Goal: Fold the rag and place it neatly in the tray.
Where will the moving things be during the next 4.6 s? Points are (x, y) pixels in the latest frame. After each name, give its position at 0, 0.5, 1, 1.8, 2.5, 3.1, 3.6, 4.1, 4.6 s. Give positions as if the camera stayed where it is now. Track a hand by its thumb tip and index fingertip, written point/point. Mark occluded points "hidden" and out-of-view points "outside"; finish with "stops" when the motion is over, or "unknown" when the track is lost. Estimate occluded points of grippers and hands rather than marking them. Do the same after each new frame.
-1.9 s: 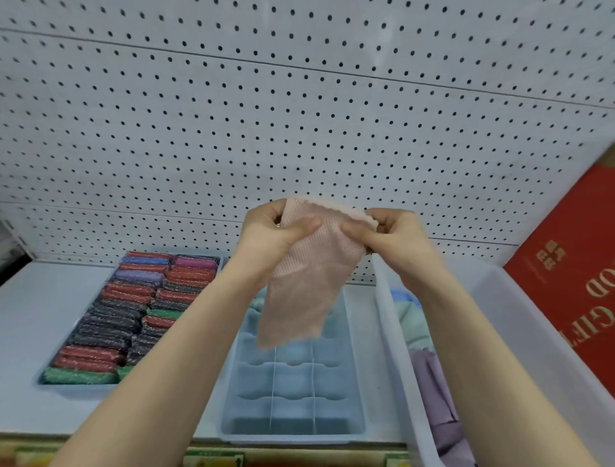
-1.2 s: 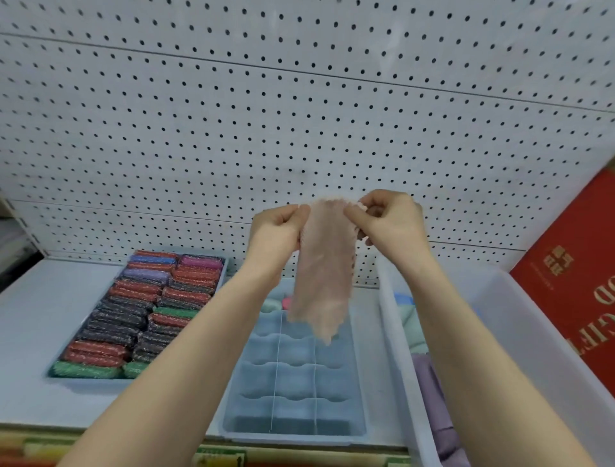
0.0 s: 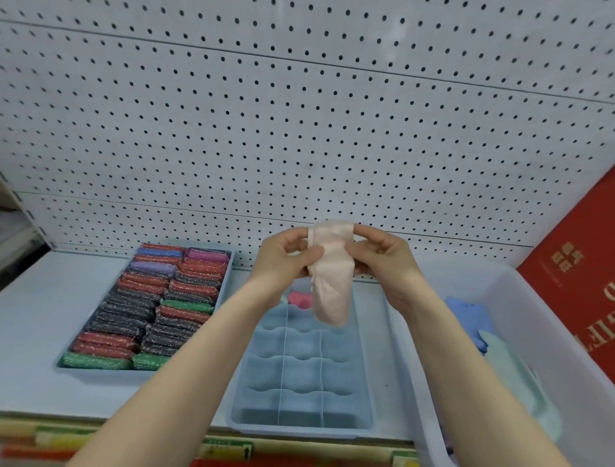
beige-pink rag: (332, 270) (322, 256) (317, 252) (315, 285) (302, 280) (330, 280) (321, 291) (320, 294) hidden
left hand: (320, 252)/(323, 239) (300, 227)/(313, 221) (312, 260)/(317, 246) (290, 261)/(307, 249) (294, 277)/(298, 267) (309, 301)/(312, 296) (295, 303)/(307, 301) (297, 306)/(311, 299) (355, 304)/(365, 295)
right hand: (346, 246)/(341, 232) (332, 244)/(324, 253) (348, 244)/(342, 251) (336, 268)/(331, 273) (323, 286)/(308, 276) (340, 296)/(342, 289) (351, 318)/(341, 305) (333, 320)/(327, 310) (451, 330)/(448, 313)

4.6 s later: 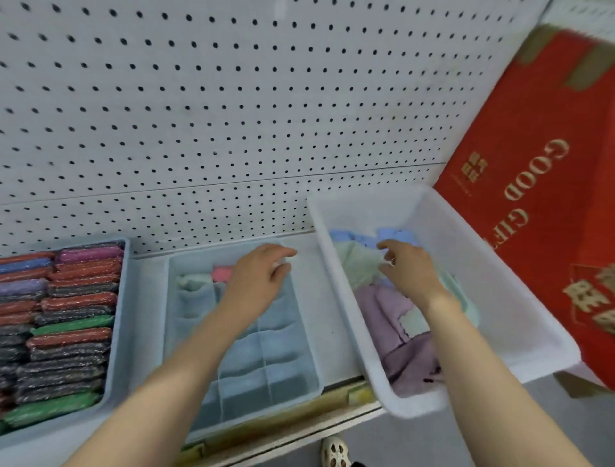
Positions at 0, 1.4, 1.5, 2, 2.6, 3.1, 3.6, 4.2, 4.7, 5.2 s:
mint green rag: (359, 264) (357, 216) (341, 221) (310, 196) (273, 227) (262, 240) (284, 226) (277, 251) (252, 224) (259, 223)
left hand: (286, 265)/(294, 252) (371, 170)/(358, 174) (350, 172)/(344, 154) (230, 182)/(223, 187) (161, 162)/(148, 185) (248, 190)/(263, 150) (233, 179)/(242, 181) (227, 158)/(226, 201) (240, 170)/(251, 145) (236, 189)/(249, 199)
right hand: (384, 263)/(380, 247) (384, 135)/(378, 93) (357, 141)/(344, 96) (370, 88)/(371, 67) (321, 136)/(332, 134) (259, 163)/(262, 157) (291, 152)/(288, 143) (280, 164)/(296, 172) (266, 139)/(256, 165) (263, 215)/(253, 208)

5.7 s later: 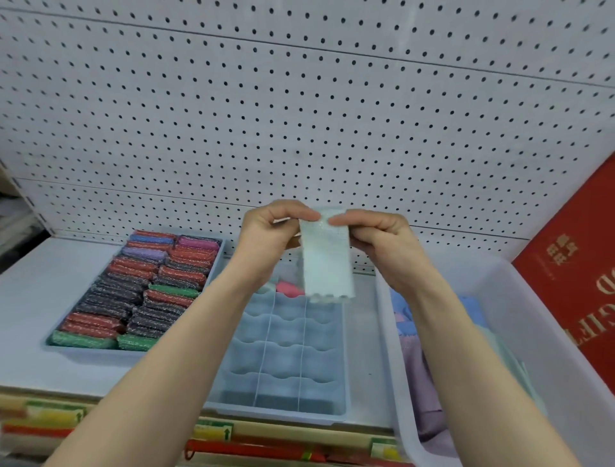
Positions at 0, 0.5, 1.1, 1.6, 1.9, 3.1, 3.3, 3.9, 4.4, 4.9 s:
mint green rag: (326, 255) (307, 256) (282, 276) (262, 293) (246, 284) (241, 286) (240, 292) (236, 299) (264, 305) (264, 305)
blue rag: (415, 313) (415, 313) (415, 313) (415, 313) (415, 313) (415, 313) (415, 313) (415, 313) (419, 310) (437, 256)
left hand: (298, 225)/(314, 220) (294, 271)/(319, 235) (285, 273)/(291, 261) (267, 273)/(276, 283) (262, 279)/(264, 274) (232, 304)/(237, 287) (232, 304)/(236, 288) (231, 301)/(235, 286) (321, 293)/(330, 285) (414, 255)/(397, 235)
right hand: (352, 235)/(332, 219) (325, 243)/(316, 235) (299, 259)/(301, 269) (299, 281)/(282, 281) (281, 272)/(278, 258) (261, 306)/(260, 293) (262, 303)/(259, 296) (265, 298)/(265, 292) (443, 328)/(447, 316) (479, 224)/(480, 230)

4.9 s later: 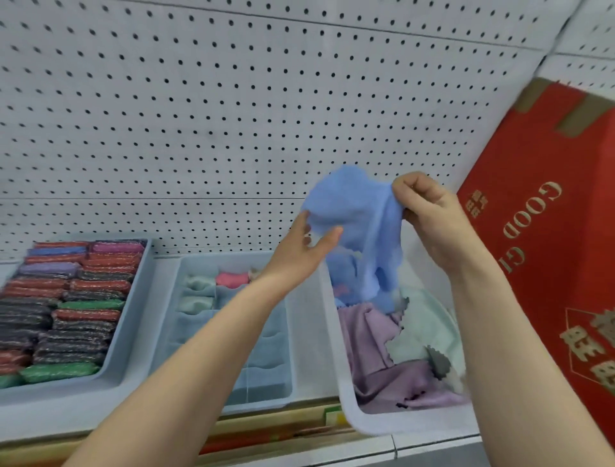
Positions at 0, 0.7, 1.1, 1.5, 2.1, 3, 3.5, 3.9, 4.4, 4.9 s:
blue rag: (357, 226) (348, 260) (363, 218) (345, 208) (285, 230) (271, 236) (261, 220) (251, 219) (243, 216) (261, 240)
left hand: (338, 228)/(323, 209) (344, 198)/(350, 208) (351, 175)/(349, 159) (262, 159)/(262, 157) (234, 163)/(241, 154) (234, 178)/(240, 179) (222, 177)/(219, 177) (255, 172)/(246, 168) (218, 156)/(209, 138) (240, 230)/(242, 218)
right hand: (393, 189)/(393, 195) (356, 216)/(359, 215) (390, 134)/(408, 136) (400, 131)/(418, 137) (318, 159)/(319, 166) (304, 159)/(293, 161) (293, 173)/(302, 179) (258, 155)/(250, 166) (261, 210)/(250, 209) (274, 219)/(262, 207)

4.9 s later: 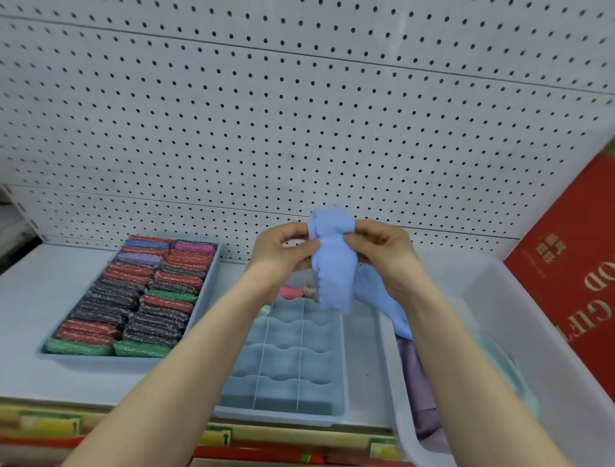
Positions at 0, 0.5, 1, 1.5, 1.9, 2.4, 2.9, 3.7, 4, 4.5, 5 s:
blue rag: (333, 258) (321, 258) (305, 260) (290, 245) (287, 247) (288, 271) (273, 287) (277, 306) (276, 306) (288, 309) (288, 309)
second blue rag: (377, 294) (377, 294) (377, 294) (377, 294) (377, 294) (377, 294) (377, 294) (377, 294) (377, 294) (363, 281) (472, 272)
left hand: (315, 246)/(319, 236) (311, 229)/(311, 206) (300, 253)/(303, 247) (290, 258)/(288, 234) (300, 264)/(286, 234) (270, 258)/(284, 251) (261, 291)/(261, 271) (247, 318)/(256, 310) (244, 325)/(256, 310) (292, 298)/(299, 290) (383, 252)/(378, 234)
right hand: (348, 240)/(339, 228) (351, 232)/(336, 220) (333, 249)/(329, 236) (311, 256)/(309, 259) (308, 254)/(318, 241) (316, 272)/(305, 271) (285, 291)/(285, 284) (294, 308)/(289, 304) (291, 308)/(289, 306) (398, 276)/(394, 264) (392, 242)/(393, 247)

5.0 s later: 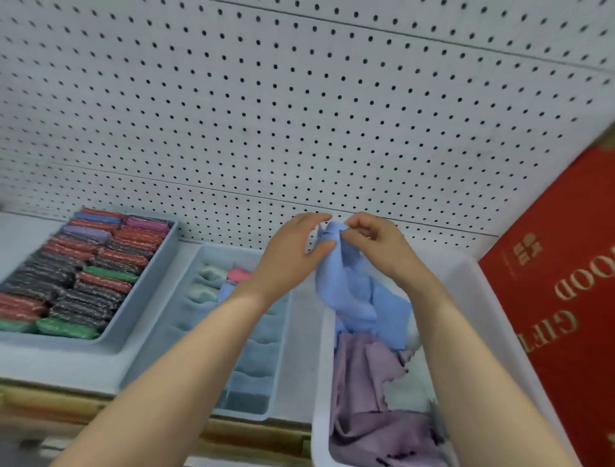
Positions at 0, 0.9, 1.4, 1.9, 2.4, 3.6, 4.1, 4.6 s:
second blue rag: (344, 279) (264, 216) (238, 255) (289, 221) (260, 268) (273, 259) (255, 237) (255, 220)
left hand: (330, 241)/(330, 221) (185, 149)/(185, 165) (223, 175)/(223, 177) (183, 225)/(179, 221) (225, 207)/(236, 205) (200, 194)/(213, 208) (236, 196)/(246, 180) (209, 164)/(222, 165)
right hand: (343, 231)/(343, 238) (319, 179)/(342, 193) (240, 207)/(246, 172) (323, 150)/(321, 152) (245, 215)/(248, 216) (280, 191)/(292, 197) (239, 169)/(229, 188) (248, 224)/(243, 228)

